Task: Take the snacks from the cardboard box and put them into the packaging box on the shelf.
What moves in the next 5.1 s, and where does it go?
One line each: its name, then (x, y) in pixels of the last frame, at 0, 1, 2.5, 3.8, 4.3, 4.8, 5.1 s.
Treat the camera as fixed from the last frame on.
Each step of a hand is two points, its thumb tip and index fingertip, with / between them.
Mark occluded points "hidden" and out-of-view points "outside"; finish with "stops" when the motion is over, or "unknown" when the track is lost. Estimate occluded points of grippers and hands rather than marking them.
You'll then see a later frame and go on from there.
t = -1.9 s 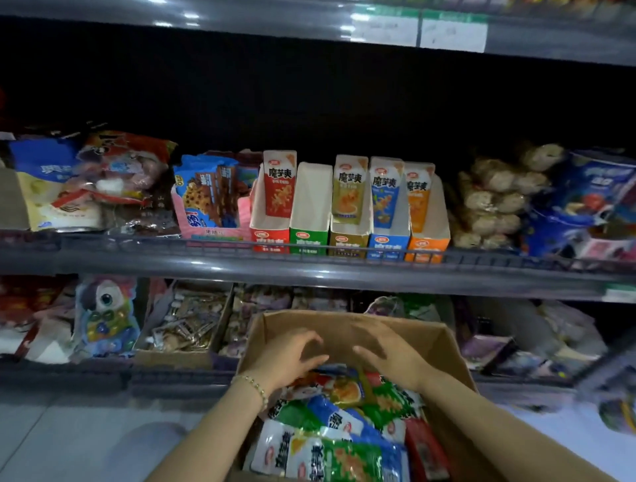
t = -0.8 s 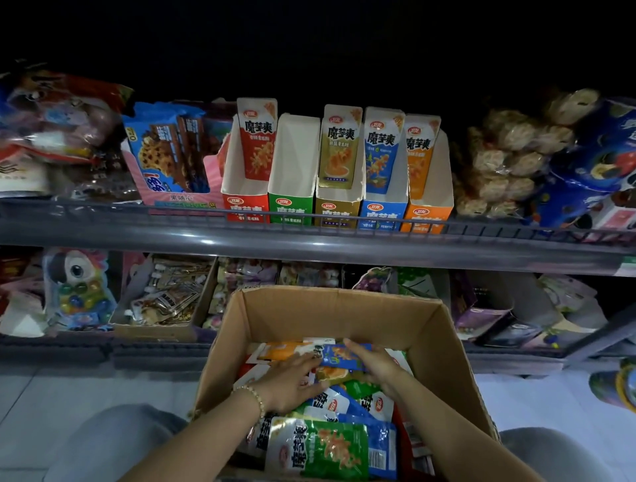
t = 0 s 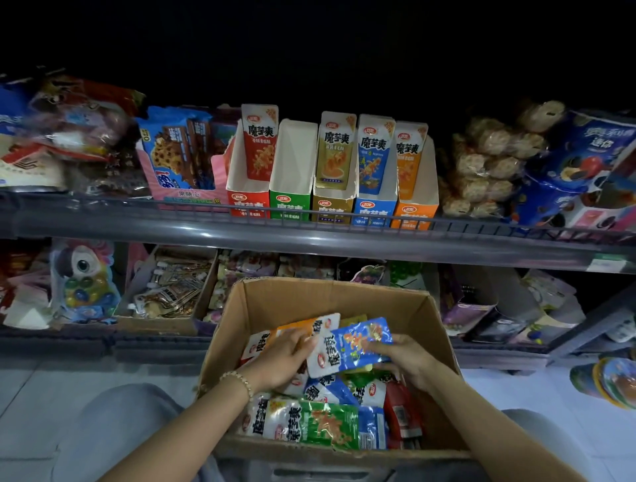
blue konjac snack packet: (350, 346) (350, 308) (397, 150) (374, 156) stops
bunch of yellow konjac snack packets: (336, 323) (330, 251) (317, 147) (333, 155) (327, 146) (351, 121) (337, 146)
left hand: (319, 337)/(310, 327) (343, 270)/(332, 249) (332, 153)/(329, 152) (337, 158)/(336, 166) (326, 140)/(331, 134) (331, 192)/(320, 143) (328, 197)/(319, 197)
right hand: (360, 343)/(362, 343) (335, 304)/(340, 272) (416, 141)/(430, 110) (335, 122)/(338, 91) (338, 121)/(333, 90) (363, 105)/(365, 83) (339, 133)/(339, 107)

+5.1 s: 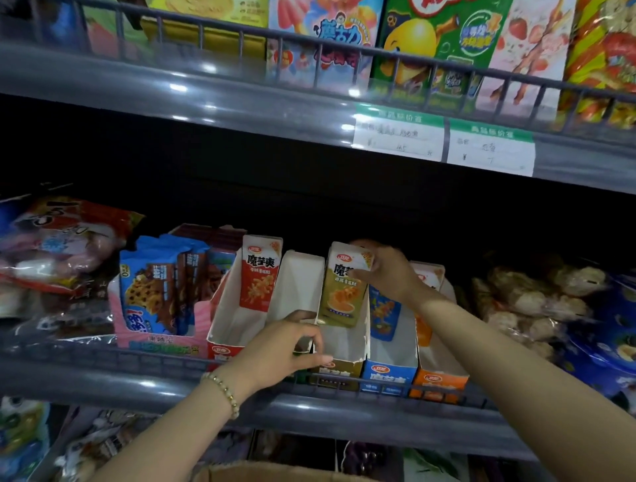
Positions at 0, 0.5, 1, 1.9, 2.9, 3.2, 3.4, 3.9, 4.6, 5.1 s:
green konjac snack packet: hidden hidden hidden outside outside outside outside outside (369, 466) (325, 461)
blue konjac snack packet: hidden hidden hidden outside outside outside outside outside (302, 472) outside
left hand: (332, 359)/(322, 355) (336, 361)/(322, 359) (334, 396)/(326, 354) outside outside outside outside outside (311, 426)/(294, 398) (302, 416)/(328, 446)
right hand: (348, 272)/(348, 243) (345, 275)/(342, 245) (358, 350)/(355, 309) outside outside outside outside outside (371, 475)/(358, 452) (337, 457)/(313, 450)

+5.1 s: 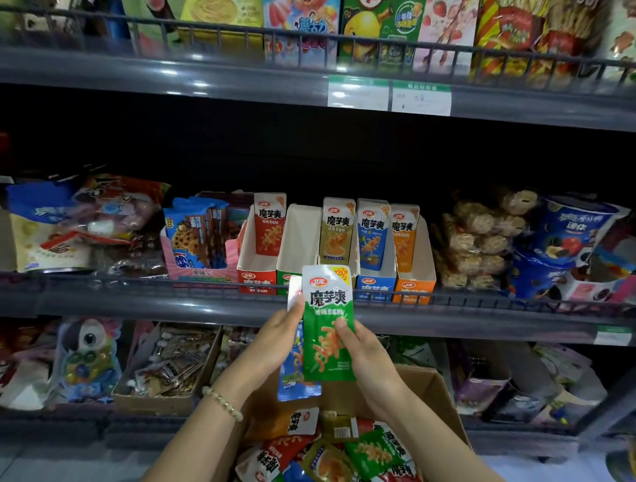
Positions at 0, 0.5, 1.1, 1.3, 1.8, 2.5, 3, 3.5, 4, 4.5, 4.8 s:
green konjac snack packet: (328, 323) (316, 314) (323, 247) (323, 247) (330, 256) (327, 199) (309, 233) (308, 233) (302, 227) stops
blue konjac snack packet: (295, 348) (341, 287) (400, 210) (380, 214) (372, 237) stops
left hand: (310, 291)/(328, 308) (327, 286)/(324, 287) (338, 217)/(333, 213) (335, 218)/(325, 208) (342, 239)/(337, 227) (288, 244)/(280, 238) (291, 256)/(280, 255) (291, 257)/(279, 257) (290, 289)/(280, 268) (314, 426)/(308, 402) (311, 439)/(306, 426)
right hand: (335, 319)/(319, 318) (343, 298)/(345, 276) (416, 206)/(426, 177) (393, 205)/(396, 181) (381, 218)/(383, 201) (342, 181)/(343, 166) (309, 202)/(306, 196) (308, 206)/(308, 194) (317, 283)/(309, 263) (349, 427)/(346, 410) (369, 440)/(376, 436)

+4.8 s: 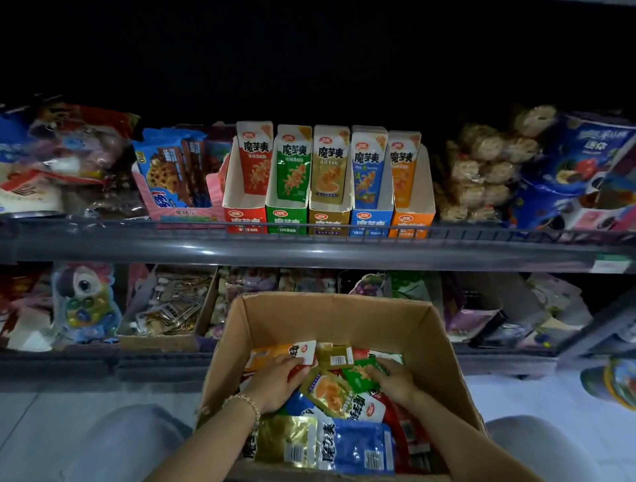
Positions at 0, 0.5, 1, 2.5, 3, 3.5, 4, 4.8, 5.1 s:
green konjac snack packet: (364, 376) (342, 399) (337, 396) (322, 202) (298, 154) (297, 169) (293, 165) stops
yellow konjac snack packet: (336, 396) (320, 380) (324, 374) (244, 199) (213, 149) (227, 160) (296, 171) (331, 169) (330, 167)
left hand: (309, 366)/(304, 356) (326, 378)/(317, 361) (338, 389)/(326, 379) (250, 198)/(255, 198) (216, 143)/(221, 146) (229, 153)/(235, 155) (298, 165)/(299, 160) (323, 199)/(311, 196) (323, 198)/(313, 195)
right hand: (363, 366)/(371, 362) (349, 393)/(356, 368) (343, 398)/(351, 394) (342, 197)/(355, 157) (308, 131)/(308, 101) (298, 148)/(295, 123) (302, 151)/(298, 117) (336, 145)/(329, 128) (338, 144)/(336, 125)

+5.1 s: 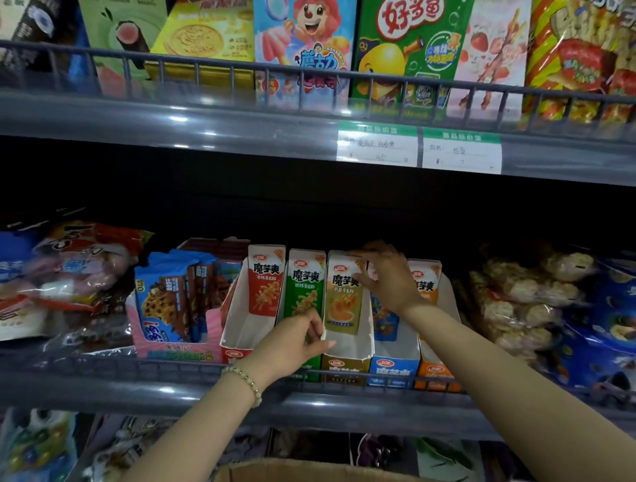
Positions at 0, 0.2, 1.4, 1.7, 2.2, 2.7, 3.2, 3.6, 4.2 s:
pair of red konjac snack packets: hidden hidden outside outside outside outside outside (364, 478) (315, 386)
left hand: (337, 340)/(325, 334) (338, 352)/(326, 325) outside outside outside outside outside outside (283, 432)/(297, 414)
right hand: (354, 272)/(351, 252) (362, 294)/(359, 268) outside outside outside outside outside/(369, 457) (376, 449)/(381, 401) (325, 374)/(332, 321)

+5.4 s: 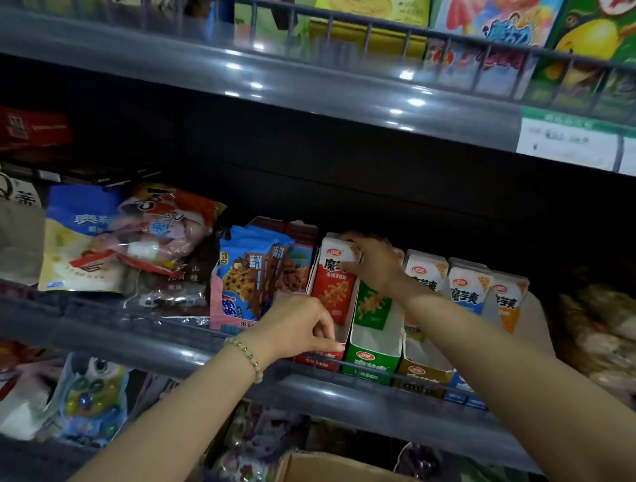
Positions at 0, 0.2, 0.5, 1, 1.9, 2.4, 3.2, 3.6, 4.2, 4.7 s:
left hand: (348, 346)/(333, 343) (349, 344)/(333, 342) (353, 345)/(346, 337) (369, 437)/(357, 373) outside outside outside outside outside/(408, 440) outside/(438, 477)
right hand: (340, 264)/(338, 237) (341, 261)/(341, 232) (350, 260)/(351, 235) (417, 425)/(404, 376) outside outside outside outside/(475, 458) (451, 476)/(465, 420) (445, 473)/(453, 405)

